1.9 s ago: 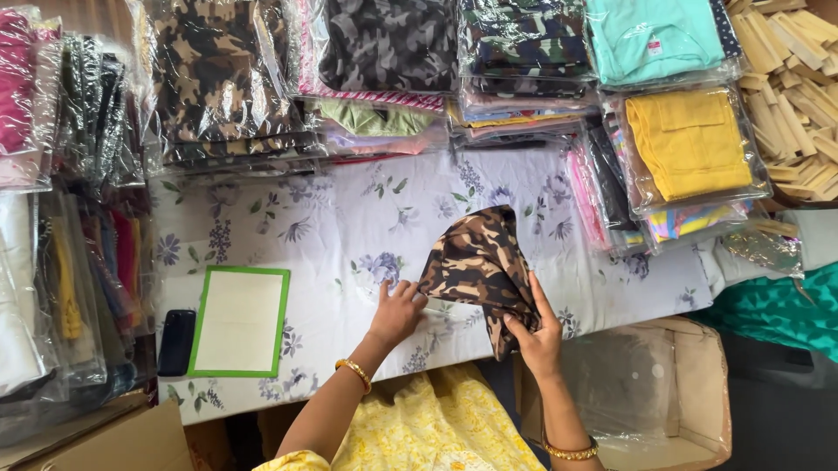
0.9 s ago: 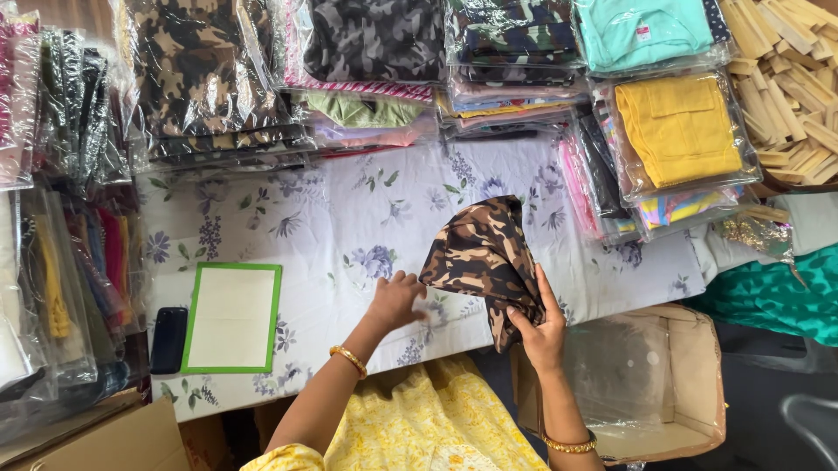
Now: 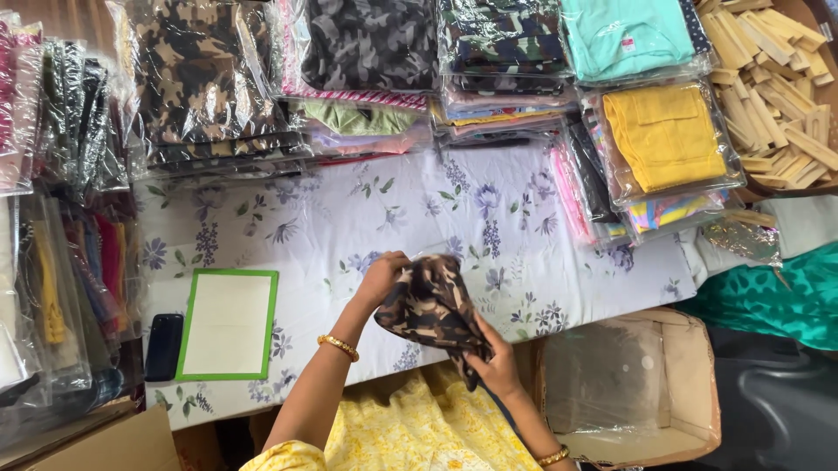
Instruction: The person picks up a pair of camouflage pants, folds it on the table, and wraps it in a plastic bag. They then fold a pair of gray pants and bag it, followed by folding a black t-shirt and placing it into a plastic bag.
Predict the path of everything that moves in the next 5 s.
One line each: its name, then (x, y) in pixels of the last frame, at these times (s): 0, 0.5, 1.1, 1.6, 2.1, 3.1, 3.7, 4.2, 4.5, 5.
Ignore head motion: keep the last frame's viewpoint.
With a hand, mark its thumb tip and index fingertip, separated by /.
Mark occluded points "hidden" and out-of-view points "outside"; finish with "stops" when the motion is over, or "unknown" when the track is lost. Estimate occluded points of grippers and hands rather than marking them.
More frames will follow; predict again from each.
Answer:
brown camouflage pants: (433, 309) (432, 323) (504, 302) (498, 285) (433, 306) (436, 322) (418, 305) (413, 265) (408, 248) (395, 263)
clear plastic bag: (436, 268) (438, 267) (438, 271) (428, 276) (431, 271) (426, 257) (421, 259) (418, 256) (398, 234) (390, 252)
left hand: (403, 271)/(410, 266) (396, 266)/(414, 250) (418, 302)/(412, 284) (402, 303)/(398, 302) (403, 295)/(407, 282) (401, 306)/(428, 273) (423, 313)/(446, 288) (435, 350)/(468, 318) (440, 349)/(467, 317) (427, 348)/(458, 308)
right hand: (466, 353)/(475, 311) (470, 363)/(465, 318) (527, 347)/(544, 306) (520, 332)/(541, 292) (473, 354)/(479, 309) (450, 339)/(452, 315) (424, 343)/(435, 307) (422, 320)/(433, 285) (422, 311)/(431, 278) (422, 300)/(427, 267)

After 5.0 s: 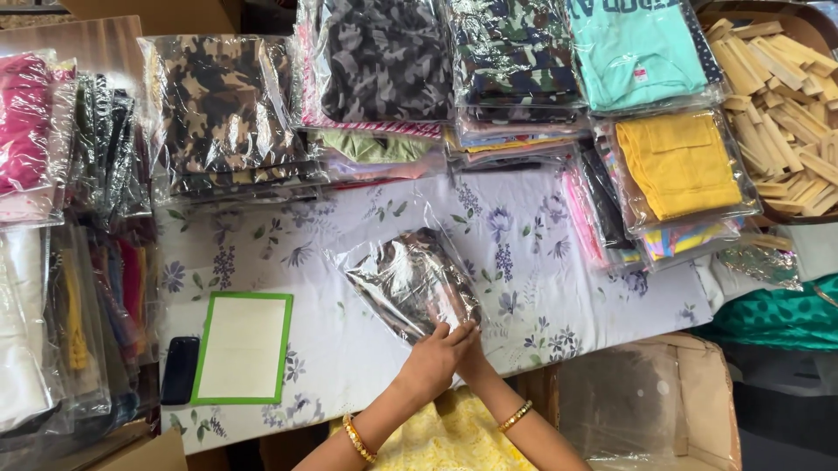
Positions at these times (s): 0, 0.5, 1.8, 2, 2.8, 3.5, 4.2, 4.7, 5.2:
clear plastic bag: (406, 271) (405, 261) (410, 266) (408, 268) (411, 277) (403, 277) (402, 273) (425, 287) (413, 297)
left hand: (443, 367)/(473, 327) (442, 372)/(466, 342) (433, 348)/(436, 304) (431, 342)/(423, 298) (382, 370)/(388, 358) (362, 340)/(348, 313) (413, 313)/(370, 267) (365, 310)/(339, 291) (381, 363)/(352, 333)
right hand: (437, 319)/(442, 285) (415, 321)/(408, 284) (519, 330)/(513, 319) (493, 295)/(500, 276) (493, 322)/(477, 312) (467, 309)/(470, 300) (458, 295)/(465, 290) (470, 289)/(472, 283) (463, 303)/(487, 268)

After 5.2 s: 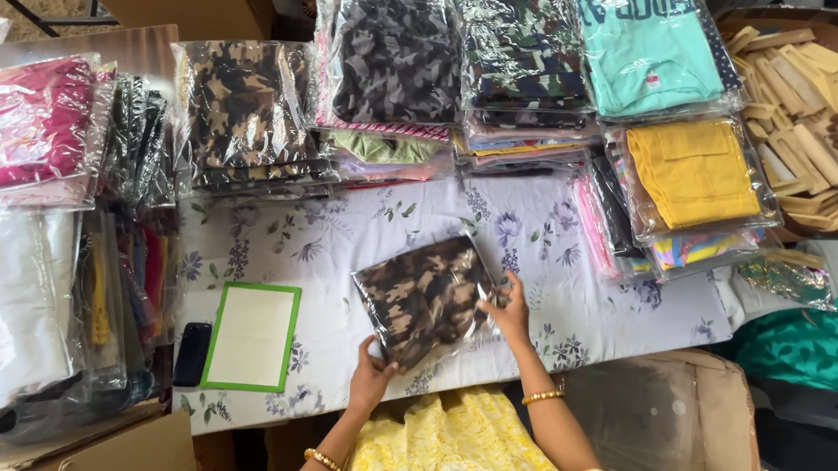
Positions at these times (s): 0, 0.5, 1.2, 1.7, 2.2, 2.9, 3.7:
brown camouflage pants: (426, 298) (431, 294) (431, 301) (422, 308) (419, 307) (350, 262) (242, 116)
clear plastic bag: (427, 301) (433, 296) (434, 301) (424, 309) (419, 308) (345, 260) (235, 110)
left hand: (394, 365)/(367, 334) (429, 248)/(421, 233) (415, 263)/(407, 243) (401, 273)/(392, 256) (396, 271)/(378, 250) (310, 262)/(289, 223) (197, 90)/(163, 46)
right hand: (477, 309)/(502, 275) (479, 316)/(488, 310) (475, 304)/(486, 282) (458, 305)/(471, 280) (461, 296)/(470, 283) (402, 248)/(424, 198) (293, 84)/(285, 45)

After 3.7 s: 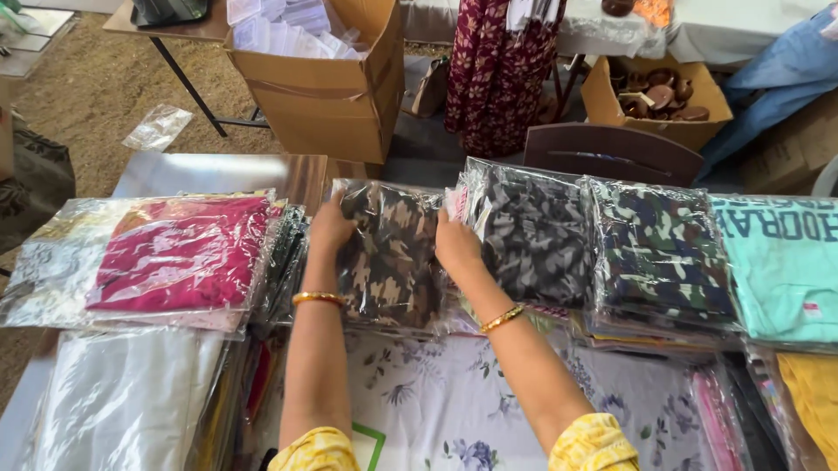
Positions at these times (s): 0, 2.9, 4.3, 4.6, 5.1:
brown camouflage pants: (388, 255) (406, 261) stops
clear plastic bag: (388, 253) (406, 261) stops
dark gray cargo pants: hidden hidden (467, 442) (469, 451) (461, 458)
right hand: (441, 239)/(444, 207) outside (591, 470)/(594, 457) outside outside

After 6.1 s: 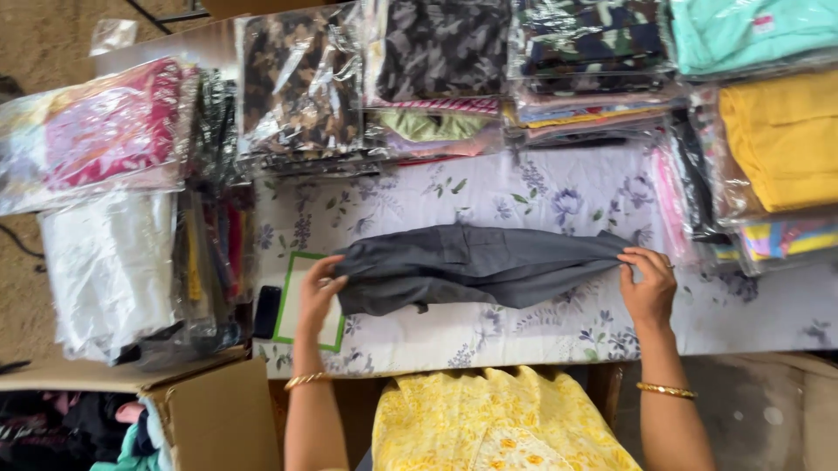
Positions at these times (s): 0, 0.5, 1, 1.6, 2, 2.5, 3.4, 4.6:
dark gray cargo pants: (471, 266) (459, 286) (461, 287) (468, 294) (480, 283) (478, 228) (473, 276) (473, 276)
left hand: (346, 282)/(340, 261) (345, 326)/(334, 314) (359, 333)/(350, 341) (368, 342)/(344, 339) (339, 311)/(342, 310) (340, 266)/(334, 263) (439, 290)/(430, 260) (448, 281)/(434, 249)
right hand: (623, 265)/(621, 256) (614, 294)/(609, 273) (608, 276)/(622, 276) (600, 292)/(618, 278) (646, 249)/(645, 250) (636, 244)/(644, 247) (493, 283)/(498, 256) (494, 236)/(495, 218)

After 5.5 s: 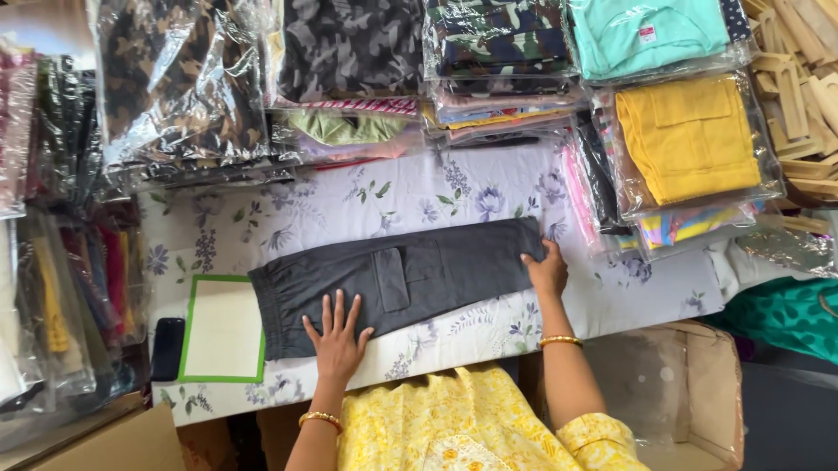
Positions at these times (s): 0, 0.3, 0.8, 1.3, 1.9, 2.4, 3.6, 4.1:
dark gray cargo pants: (399, 281) (386, 288) (366, 292) (360, 295) (360, 295) (368, 290) (306, 310) (377, 283)
left hand: (373, 326)/(356, 294) (378, 296)/(378, 282) (412, 304)/(408, 270) (402, 292)/(399, 264) (405, 300)/(386, 268) (404, 305)/(378, 267) (287, 329)/(254, 306) (353, 293)/(321, 270)
right hand: (522, 255)/(546, 240) (472, 266)/(483, 249) (454, 293)/(456, 277) (419, 298)/(416, 274) (404, 285)/(401, 255) (450, 278)/(462, 245) (346, 313)/(347, 276) (423, 285)/(432, 249)

